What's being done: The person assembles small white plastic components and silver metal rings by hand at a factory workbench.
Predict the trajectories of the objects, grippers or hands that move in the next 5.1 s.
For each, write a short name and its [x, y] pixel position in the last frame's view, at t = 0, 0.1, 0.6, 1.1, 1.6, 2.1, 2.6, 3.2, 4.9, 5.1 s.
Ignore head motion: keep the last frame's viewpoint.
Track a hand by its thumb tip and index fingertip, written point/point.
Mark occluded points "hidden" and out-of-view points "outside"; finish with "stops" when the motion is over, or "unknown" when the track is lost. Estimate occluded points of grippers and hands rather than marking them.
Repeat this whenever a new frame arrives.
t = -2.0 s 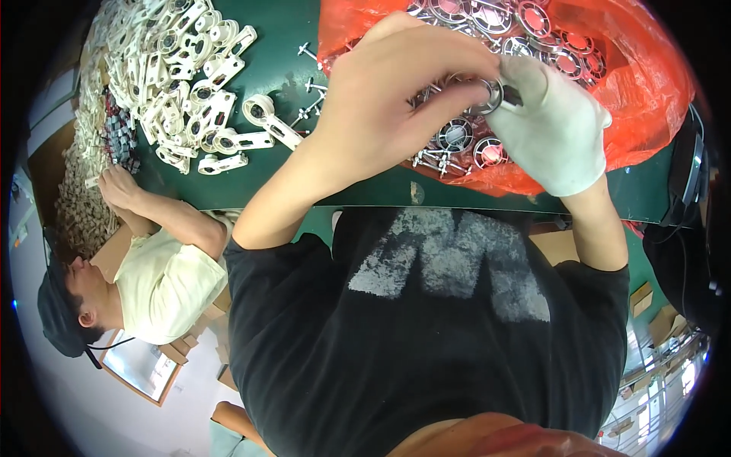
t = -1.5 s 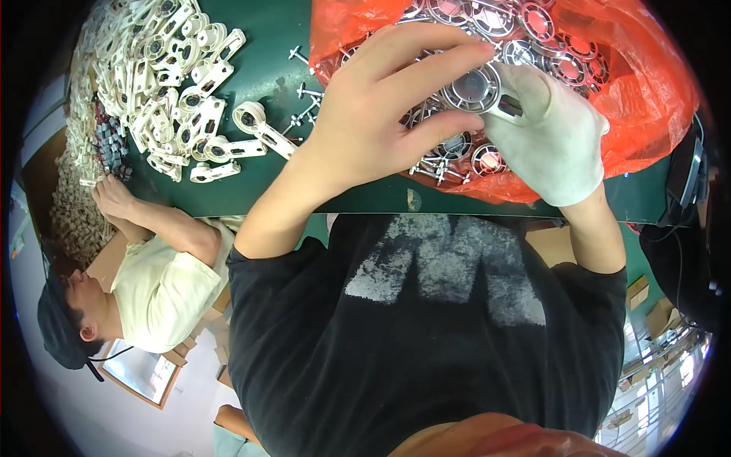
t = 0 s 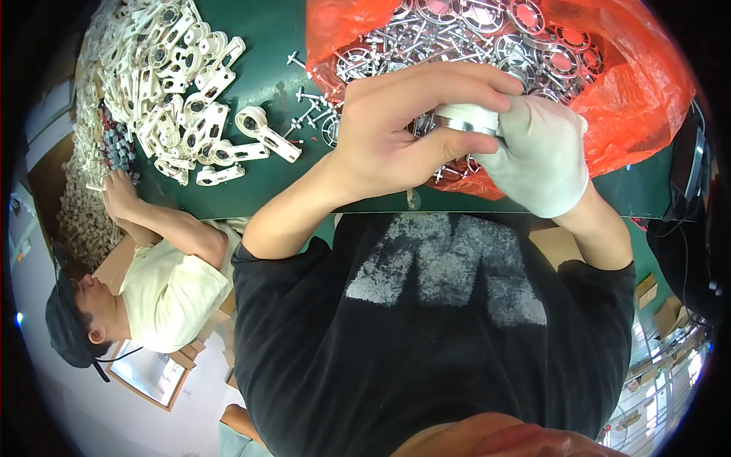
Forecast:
white plastic fan housing: hidden hidden hidden hidden outside [511, 47] [502, 69] [495, 91] [476, 125] [262, 7]
silver ring grille: hidden hidden hidden hidden hidden hidden [439, 66] [465, 73] [461, 129] [204, 18]
left hand: [484, 149]/[501, 95] [472, 141]/[492, 99] outside outside [259, 13]/outside [450, 142]/[465, 95] [403, 72]/[430, 67] [458, 102]/[468, 50] [458, 137]/[476, 93] [172, 10]/outside
right hand: [461, 128]/[464, 106] [457, 134]/[463, 106] [462, 134]/[458, 107] [460, 135]/[456, 111] [466, 125]/[469, 84] [507, 70]/[508, 31] [496, 81]/[504, 46] [493, 100]/[492, 59] [465, 150]/[461, 108] [469, 132]/[460, 78]

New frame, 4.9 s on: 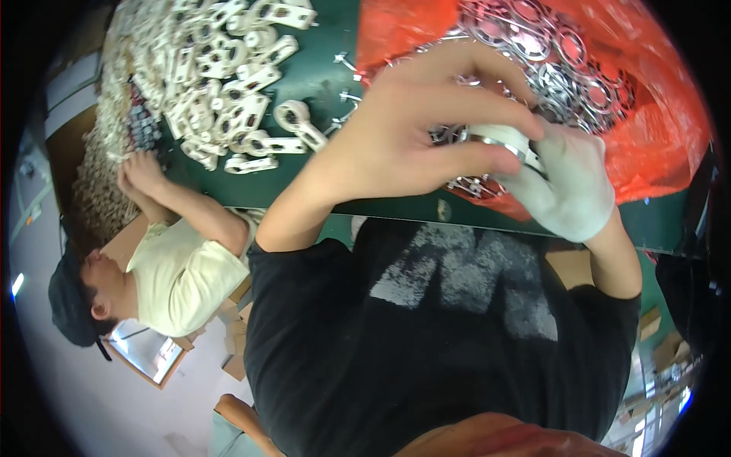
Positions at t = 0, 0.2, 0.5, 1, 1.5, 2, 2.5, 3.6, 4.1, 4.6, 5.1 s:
white plastic fan housing: [511, 145] [309, 4] hidden hidden hidden hidden hidden hidden hidden hidden hidden
silver ring grille: [496, 147] [249, 9] hidden hidden hidden hidden hidden hidden hidden hidden hidden
white plastic fan housing: [283, 14] [283, 14] [283, 14] [497, 62] [617, 72] [609, 74] [536, 104] [536, 132] [546, 141] [530, 146] [375, 68]
silver ring grille: hidden hidden hidden hidden hidden [506, 46] [508, 86] [511, 116] [526, 125] [520, 154] [319, 52]
left hand: [494, 156]/[515, 115] outside outside [477, 43]/outside [519, 25]/[498, 10] [489, 63]/[498, 42] [493, 109]/[511, 44] [509, 140]/[536, 85] [524, 156]/[551, 101] [531, 180]/[555, 131] [312, 23]/[328, 2]
right hand: [496, 167]/[496, 125] [503, 151]/[498, 97] [503, 136]/[500, 99] [521, 116]/[546, 36] [599, 84]/[603, 51] [590, 85]/[589, 51] [525, 109]/[533, 76] [517, 148]/[521, 103] [527, 165]/[524, 137] [497, 172]/[493, 140] [498, 167]/[493, 116]

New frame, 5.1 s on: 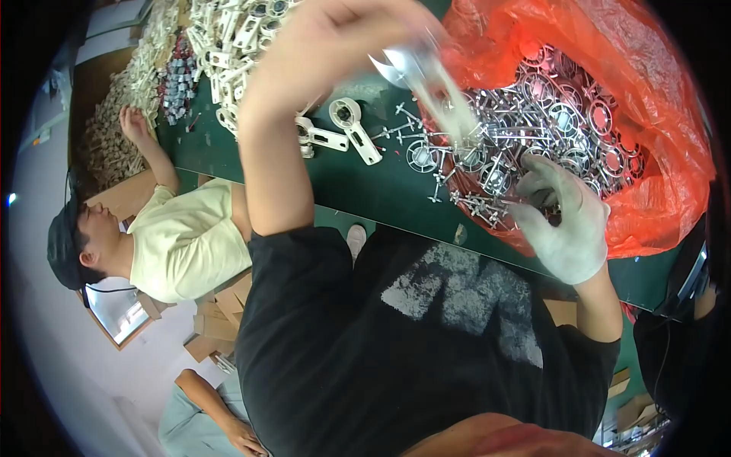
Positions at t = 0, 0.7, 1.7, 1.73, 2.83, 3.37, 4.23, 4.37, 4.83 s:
white plastic fan housing: hidden [344, 19] [644, 146] [644, 143] [591, 196] [563, 166] [578, 169] [577, 173] [588, 196]
silver ring grille: hidden hidden [591, 108] [594, 103] [532, 115] [551, 150] [565, 154] [565, 159] [559, 169]
left hand: [402, 38]/[417, 23] [367, 0]/outside [588, 120]/[595, 100] [591, 113]/[602, 97] [518, 112]/[514, 121] [528, 149]/[551, 140] [547, 172]/[587, 138] [551, 171]/[591, 144] [554, 166]/[602, 164]
right hand: [518, 205]/[524, 160] [518, 187]/[525, 166] [626, 147]/[637, 129] [623, 145]/[634, 125] [565, 209]/[550, 196] [551, 163]/[565, 136] [566, 164]/[583, 139] [566, 168]/[581, 140] [552, 200]/[554, 162]

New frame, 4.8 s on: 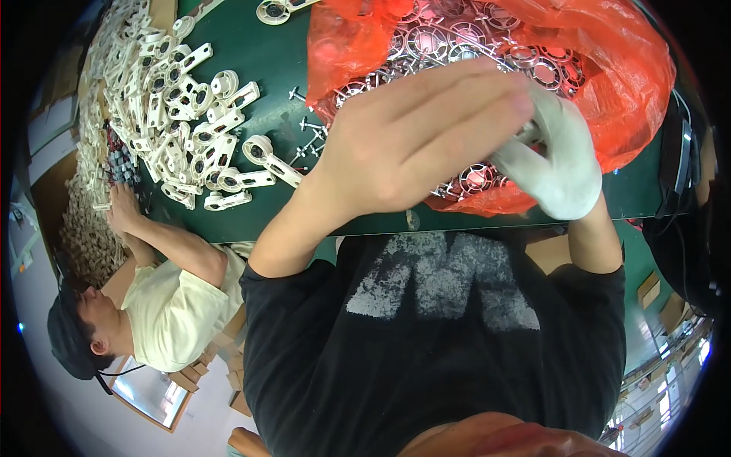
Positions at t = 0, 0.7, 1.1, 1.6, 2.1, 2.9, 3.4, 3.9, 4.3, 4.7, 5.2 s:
white plastic fan housing: [521, 134] [487, 126] [242, 39] hidden hidden hidden hidden hidden hidden hidden hidden
silver ring grille: [477, 118] [475, 136] [198, 38] hidden hidden hidden hidden hidden hidden hidden hidden
white plastic fan housing: [286, 7] [286, 7] [286, 7] [284, 4] [488, 107] [496, 91] [493, 116] [498, 124] [495, 127] [505, 134] [513, 132]
silver ring grille: hidden hidden hidden hidden hidden [463, 81] [470, 105] [477, 113] [472, 118] [481, 121] [491, 135]
left hand: [469, 117]/[514, 92] [483, 147]/[506, 97] [178, 27]/[201, 18] [285, 12]/outside [450, 127]/[478, 75] [441, 71]/[447, 54] [462, 131]/[482, 73] [461, 140]/[490, 79] [457, 145]/[485, 84] [465, 148]/[497, 90] [478, 159]/[516, 103]
right hand: [480, 155]/[473, 112] [467, 138]/[469, 111] [448, 161]/[448, 120] [458, 128]/[461, 107] [476, 127]/[465, 71] [487, 93]/[486, 64] [483, 116]/[474, 88] [482, 117]/[478, 99] [478, 123]/[476, 105] [488, 140]/[474, 114] [471, 147]/[469, 132]

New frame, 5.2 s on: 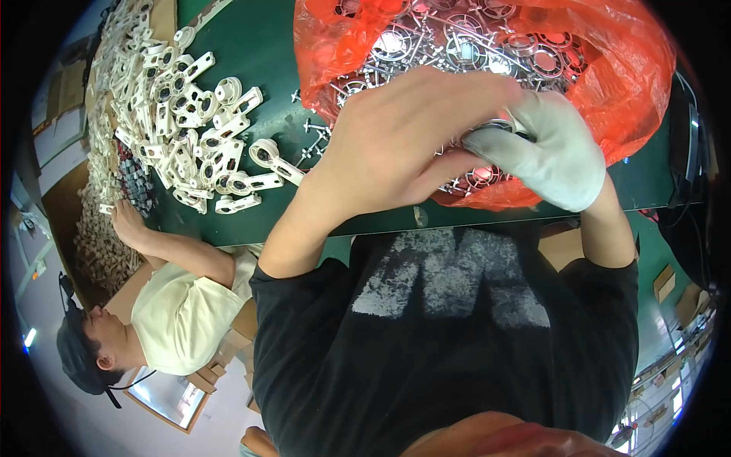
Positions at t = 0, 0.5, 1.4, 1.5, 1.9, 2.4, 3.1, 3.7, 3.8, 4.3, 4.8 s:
white plastic fan housing: [509, 123] [480, 123] hidden hidden hidden hidden hidden hidden hidden hidden hidden
silver ring grille: [489, 128] [471, 134] hidden hidden hidden hidden hidden hidden hidden hidden hidden
white plastic fan housing: hidden hidden [208, 86] [189, 88] [228, 72] [497, 82] [484, 108] [488, 110] [490, 110] [481, 119] [434, 151]
silver ring grille: hidden hidden hidden hidden hidden hidden [459, 84] [463, 94] [464, 95] [475, 138] [411, 135]
left hand: [478, 153]/[510, 93] [486, 157]/[500, 110] [219, 89]/[212, 75] [188, 94]/[188, 72] [179, 115]/[190, 42] [399, 62]/[380, 27] [462, 89]/[453, 67] [467, 127]/[466, 59] [465, 132]/[466, 63] [496, 173]/[506, 97] [427, 178]/[446, 116]
right hand: [470, 141]/[468, 126] [463, 144]/[476, 115] [458, 132]/[456, 115] [461, 129]/[459, 114] [450, 123]/[449, 52] [475, 99]/[482, 58] [477, 114]/[478, 94] [478, 116]/[477, 87] [479, 119]/[479, 87] [459, 150]/[463, 125] [458, 168]/[456, 128]

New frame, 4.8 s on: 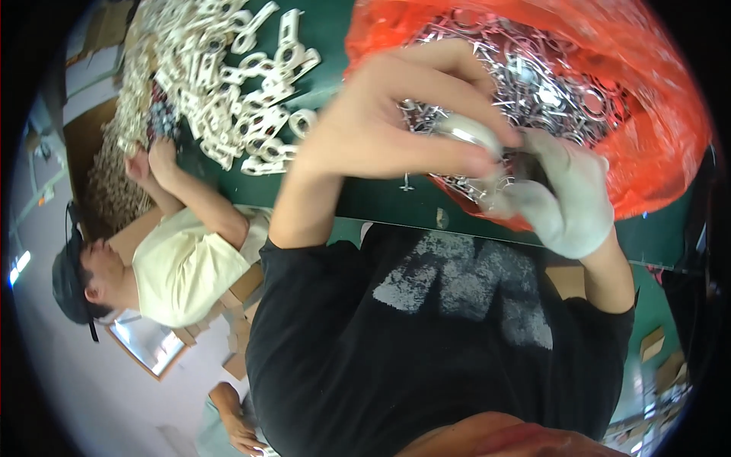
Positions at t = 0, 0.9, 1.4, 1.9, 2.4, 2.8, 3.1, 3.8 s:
white plastic fan housing: [254, 29] [282, 29] [549, 60] [537, 101] [538, 120] [541, 128] stops
silver ring grille: hidden hidden hidden [511, 86] [512, 101] [520, 111] stops
left hand: [474, 184]/[501, 129] [285, 39]/[269, 19] [481, 27]/[438, 15] [520, 129]/[529, 63] [516, 134]/[527, 69] [517, 152]/[540, 88] [520, 144]/[544, 97] [516, 142]/[526, 86]
right hand: [499, 180]/[506, 142] [501, 156]/[501, 139] [545, 78]/[562, 56] [523, 112]/[533, 81] [525, 130]/[533, 84] [519, 134]/[529, 97] [524, 138]/[529, 96] [525, 147]/[534, 99]

